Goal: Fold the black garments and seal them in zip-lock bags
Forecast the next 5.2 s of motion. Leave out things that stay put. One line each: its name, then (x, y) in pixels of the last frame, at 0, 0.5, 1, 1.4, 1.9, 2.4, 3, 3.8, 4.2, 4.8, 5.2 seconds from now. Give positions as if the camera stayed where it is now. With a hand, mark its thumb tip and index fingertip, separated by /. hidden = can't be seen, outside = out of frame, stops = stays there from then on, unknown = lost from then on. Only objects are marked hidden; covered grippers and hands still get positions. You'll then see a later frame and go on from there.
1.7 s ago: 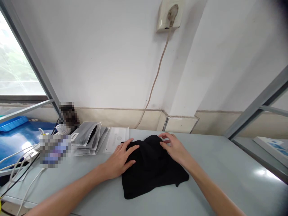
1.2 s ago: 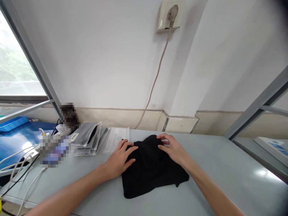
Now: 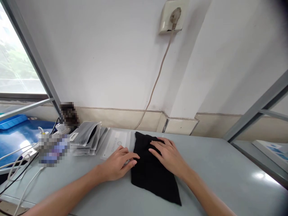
black garment: (151, 169) (151, 168) (146, 155) (141, 157) (137, 155) (138, 157) (141, 151) (142, 146) (142, 148) (140, 147) (139, 150)
left hand: (135, 161)/(140, 159) (131, 170)/(140, 162) (129, 155)/(131, 157) (128, 144)/(126, 151) (124, 140)/(123, 144) (124, 143)/(122, 136) (123, 146)/(125, 139) (124, 154)/(131, 154) (125, 159)/(132, 162) (134, 167)/(138, 157) (133, 169)/(137, 150)
right hand: (151, 149)/(149, 146) (146, 156)/(146, 155) (147, 179)/(142, 157) (145, 153)/(145, 153) (150, 156)/(143, 154) (149, 149)/(149, 146) (155, 144)/(153, 143) (155, 150)/(152, 144) (153, 156)/(144, 154) (149, 157)/(143, 155) (148, 151)/(147, 154)

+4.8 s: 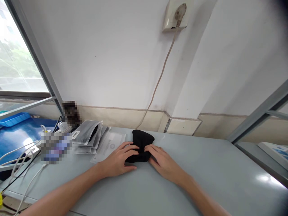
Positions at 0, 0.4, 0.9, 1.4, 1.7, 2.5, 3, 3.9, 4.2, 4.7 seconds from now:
black garment: (142, 146) (140, 150) (140, 151) (150, 147) (148, 152) (158, 165) (150, 178) (152, 185) (151, 178) (155, 177)
frosted ROCKBROS zip-lock bag: (109, 146) (109, 146) (109, 146) (109, 146) (109, 146) (109, 149) (122, 156) (132, 148) (123, 151) (128, 160)
left hand: (136, 167)/(140, 156) (135, 169)/(139, 149) (128, 163)/(141, 154) (129, 147)/(129, 147) (139, 164)/(140, 154) (122, 147)/(121, 148) (130, 161)/(132, 160) (136, 159)/(140, 158) (133, 151)/(134, 143) (140, 163)/(143, 148)
right hand: (150, 157)/(144, 155) (150, 151)/(149, 154) (153, 157)/(149, 157) (147, 154)/(150, 156) (148, 154)/(147, 154) (153, 146)/(155, 142) (145, 157)/(141, 149) (142, 159)/(141, 157) (143, 152)/(139, 148) (145, 152)/(143, 152)

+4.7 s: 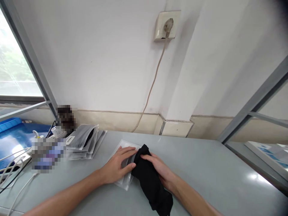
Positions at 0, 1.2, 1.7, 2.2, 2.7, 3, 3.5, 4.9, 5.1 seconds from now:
black garment: (151, 180) (148, 190) (149, 186) (152, 193) (142, 175) (143, 186) (134, 156) (149, 149) (149, 150)
frosted ROCKBROS zip-lock bag: (123, 164) (128, 158) (132, 156) (136, 161) (124, 149) (130, 156) (115, 140) (129, 151) (129, 153)
left hand: (135, 166)/(138, 151) (136, 175)/(145, 158) (127, 151)/(123, 139) (135, 166)/(137, 156) (126, 147)/(124, 147) (132, 158)/(132, 152) (119, 139)/(118, 135) (130, 153)/(131, 148) (131, 155)/(133, 152)
right hand: (140, 155)/(139, 155) (135, 157)/(131, 154) (136, 153)/(133, 152) (135, 160)/(131, 157) (138, 155)/(137, 154) (135, 160)/(130, 157) (144, 145)/(138, 160) (145, 147)/(146, 137) (143, 149)/(144, 138)

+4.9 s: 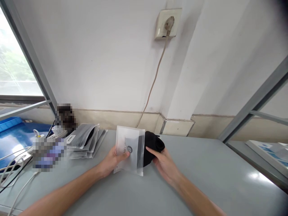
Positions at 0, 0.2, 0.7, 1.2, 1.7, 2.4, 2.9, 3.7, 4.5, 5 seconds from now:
black garment: (150, 148) (150, 149) (151, 150) (151, 150) (147, 154) (145, 154) stops
frosted ROCKBROS zip-lock bag: (130, 150) (130, 151) (130, 159) (131, 158) (133, 168) (131, 166) (129, 165) (129, 165) (129, 167) (127, 167)
left hand: (131, 151)/(132, 147) (132, 154)/(134, 151) (131, 153)/(133, 156) (128, 147)/(130, 153) (132, 156)/(133, 157) (132, 155)/(131, 155) (131, 152)/(131, 155) (131, 152)/(131, 155) (132, 155)/(133, 157) (131, 152)/(130, 154)
right hand: (146, 146)/(147, 136) (145, 148)/(145, 137) (142, 151)/(143, 142) (142, 150)/(142, 142) (138, 158)/(136, 148) (138, 154)/(136, 151) (139, 155)/(136, 155) (138, 157)/(135, 151) (136, 159)/(134, 156) (138, 157)/(135, 154)

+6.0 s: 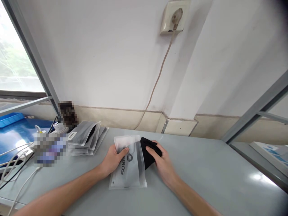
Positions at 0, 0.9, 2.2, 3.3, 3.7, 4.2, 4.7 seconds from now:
black garment: (148, 152) (145, 157) (146, 163) (144, 165) (144, 166) (138, 173) (141, 169)
frosted ROCKBROS zip-lock bag: (129, 163) (128, 164) (131, 169) (131, 171) (130, 173) (131, 174) (135, 168)
left hand: (131, 147)/(130, 149) (132, 149)/(131, 150) (136, 153)/(137, 147) (136, 157)/(134, 146) (137, 160)/(133, 146) (138, 159)/(138, 150) (138, 157)/(137, 154)
right hand: (146, 145)/(147, 145) (143, 149)/(140, 148) (141, 152)/(141, 157) (136, 155)/(135, 157) (136, 158)/(135, 161) (134, 163)/(131, 161) (138, 155)/(140, 152)

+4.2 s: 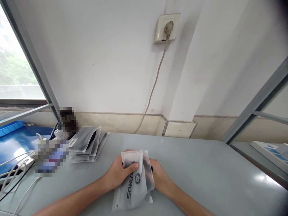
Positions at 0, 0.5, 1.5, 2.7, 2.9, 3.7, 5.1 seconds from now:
black garment: (140, 179) (143, 174) (136, 167) (138, 163) (135, 150) (130, 155) (140, 168)
frosted ROCKBROS zip-lock bag: (134, 180) (137, 174) (131, 167) (135, 161) (129, 150) (128, 153) (139, 166)
left hand: (139, 164)/(139, 155) (140, 162)/(139, 159) (132, 153)/(130, 150) (135, 156)/(132, 149) (130, 148)/(124, 142) (128, 147)/(127, 144) (129, 150)/(125, 160)
right hand: (136, 168)/(133, 166) (140, 159)/(141, 156) (142, 157)/(138, 154) (140, 162)/(139, 142) (147, 150)/(143, 142) (142, 158)/(139, 151) (149, 148)/(149, 146)

